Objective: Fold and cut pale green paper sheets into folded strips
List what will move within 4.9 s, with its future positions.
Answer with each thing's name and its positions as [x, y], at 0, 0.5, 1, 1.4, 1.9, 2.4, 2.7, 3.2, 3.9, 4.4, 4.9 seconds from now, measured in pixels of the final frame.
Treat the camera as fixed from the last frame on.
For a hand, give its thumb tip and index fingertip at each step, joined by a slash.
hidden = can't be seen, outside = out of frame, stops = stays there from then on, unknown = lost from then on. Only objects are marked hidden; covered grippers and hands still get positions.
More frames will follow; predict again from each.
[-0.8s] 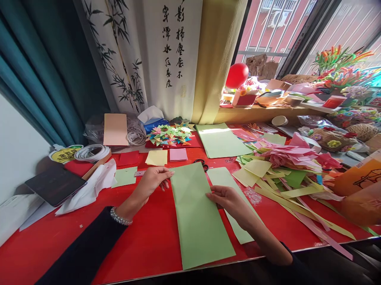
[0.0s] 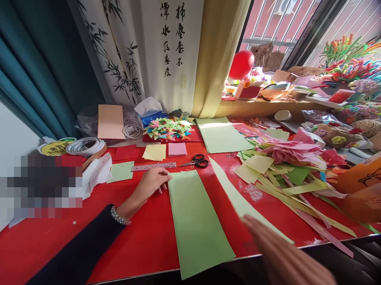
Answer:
pale green paper stack: [196, 220] [189, 221] [193, 215] [194, 215] [195, 215] [193, 206] [194, 207] [194, 205] [194, 206] [195, 206] [193, 199]
pale green paper sheet: [241, 205] [198, 216] [195, 215] [196, 215] hidden hidden hidden hidden hidden hidden hidden
left hand: [173, 177]/[170, 179] [173, 177]/[173, 174] [173, 173]/[173, 175] [174, 176]/[173, 174] [173, 171]/[173, 170] [176, 170]/[173, 164] [178, 172]/[175, 169] [177, 171]/[175, 171] [177, 171]/[175, 172] [177, 172]/[175, 175] [174, 169]/[172, 171]
right hand: [268, 256]/[253, 230] [191, 269]/[178, 256] [182, 268]/[172, 258] [184, 264]/[173, 257] [210, 195]/[207, 176] [196, 173]/[193, 175] [197, 172]/[193, 173] [202, 168]/[202, 175] [202, 168]/[200, 174] [202, 168]/[198, 171] [197, 174]/[194, 177]

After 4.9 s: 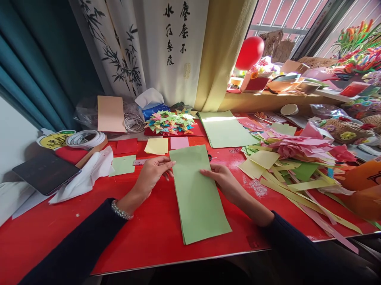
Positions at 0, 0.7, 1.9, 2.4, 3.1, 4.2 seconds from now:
pale green paper stack: [197, 193] [196, 170] [193, 193] [195, 209] stops
left hand: [177, 163]/[175, 165] [183, 169]/[181, 170] [180, 166]/[176, 171] [183, 167]/[178, 169] [183, 167]/[179, 171] [182, 168]/[178, 172]
right hand: [202, 169]/[198, 172] [206, 165]/[201, 168] [210, 160]/[202, 162] [210, 161]/[206, 165] stops

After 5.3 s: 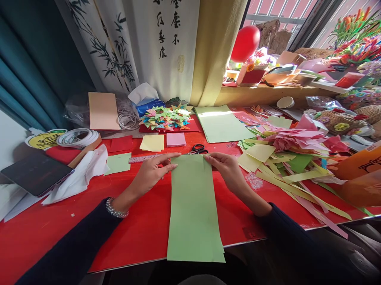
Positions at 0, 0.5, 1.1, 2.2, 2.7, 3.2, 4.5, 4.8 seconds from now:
pale green paper stack: [194, 206] [194, 206] [193, 207] [191, 189] [177, 164] stops
left hand: [176, 165]/[180, 153] [177, 166]/[180, 154] [177, 166]/[181, 155] [178, 166]/[176, 169] [161, 151]/[157, 156] [160, 150]/[153, 156] [160, 150]/[155, 156] [160, 151]/[157, 155]
right hand: [206, 156]/[202, 160] [205, 156]/[201, 160] [204, 158]/[202, 163] [208, 152]/[200, 161] [198, 174]/[196, 179] [198, 174]/[194, 178] [196, 174]/[203, 179] [196, 175]/[202, 180]

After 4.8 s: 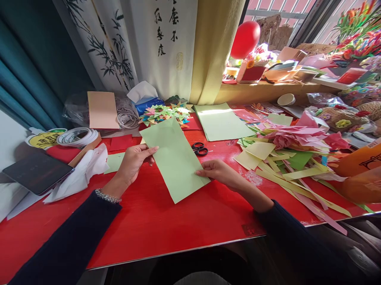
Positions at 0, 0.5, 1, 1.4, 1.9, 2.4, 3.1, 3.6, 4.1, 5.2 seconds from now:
pale green paper stack: [174, 160] [174, 159] [175, 160] [174, 160] [175, 161] [174, 162] [175, 160] [181, 163] [186, 166] [169, 142]
left hand: [159, 149]/[157, 153] [159, 149]/[156, 153] [159, 149]/[157, 153] [159, 149]/[158, 151] [160, 149]/[157, 154] [161, 149]/[161, 146] [162, 147]/[163, 143] [176, 162]/[176, 155] [182, 171]/[184, 162] [167, 153]/[167, 149]
right hand: [195, 172]/[201, 178] [195, 173]/[204, 177] [195, 173]/[209, 175] [195, 172]/[209, 175] [195, 173]/[212, 174] [195, 178]/[201, 181] [194, 175]/[200, 179] [194, 171]/[196, 177] [196, 158]/[196, 160] [201, 153]/[207, 153]

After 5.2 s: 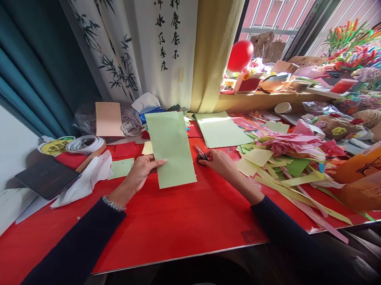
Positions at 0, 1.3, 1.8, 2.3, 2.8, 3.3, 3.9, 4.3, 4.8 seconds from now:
pale green paper stack: [171, 150] [141, 127] [143, 123] [154, 131] [153, 133] [152, 135] [159, 137] [158, 138] [161, 140]
black-handled scissors: [202, 156] [195, 180] [196, 180] [196, 180] [196, 179] stops
left hand: [168, 160]/[169, 156] [148, 145]/[148, 141] [148, 145]/[147, 140] [155, 149]/[155, 144] [156, 150]/[157, 145] [155, 150]/[156, 146] [160, 152]/[161, 149] [160, 153]/[161, 150] [162, 155]/[164, 151]
right hand: [201, 160]/[207, 160] [196, 193]/[191, 179] [192, 188]/[186, 178] [191, 185]/[185, 178] [190, 183]/[186, 180] [190, 183]/[188, 181] [190, 180]/[188, 181] [190, 179]/[189, 182] [190, 178]/[189, 184]

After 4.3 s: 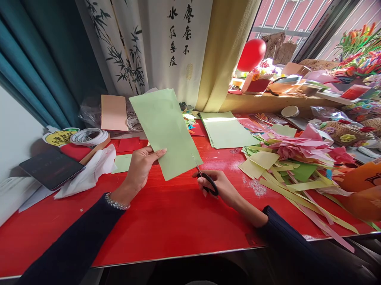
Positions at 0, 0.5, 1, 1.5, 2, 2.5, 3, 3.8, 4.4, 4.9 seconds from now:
pale green paper stack: [166, 134] [169, 136] [175, 139] [171, 138] [172, 139] [175, 142] [179, 145] [181, 147] [183, 149] [185, 152]
black-handled scissors: [202, 177] [203, 175] [204, 176] [203, 175] [203, 175] [204, 174] [205, 173] [206, 172] stops
left hand: [168, 149]/[168, 146] [170, 151]/[170, 148] [173, 153]/[173, 150] [171, 152]/[172, 149] [172, 154]/[173, 150] [175, 156]/[175, 151] [178, 158]/[179, 154] [180, 160]/[180, 156] [182, 162]/[182, 158] [182, 164]/[184, 160]
right hand: [196, 177]/[194, 181] [197, 177]/[195, 183] [197, 177]/[198, 185] [196, 177]/[196, 182] [195, 179]/[201, 186] [195, 178]/[204, 186] [202, 174]/[204, 186] [199, 173]/[209, 184] stops

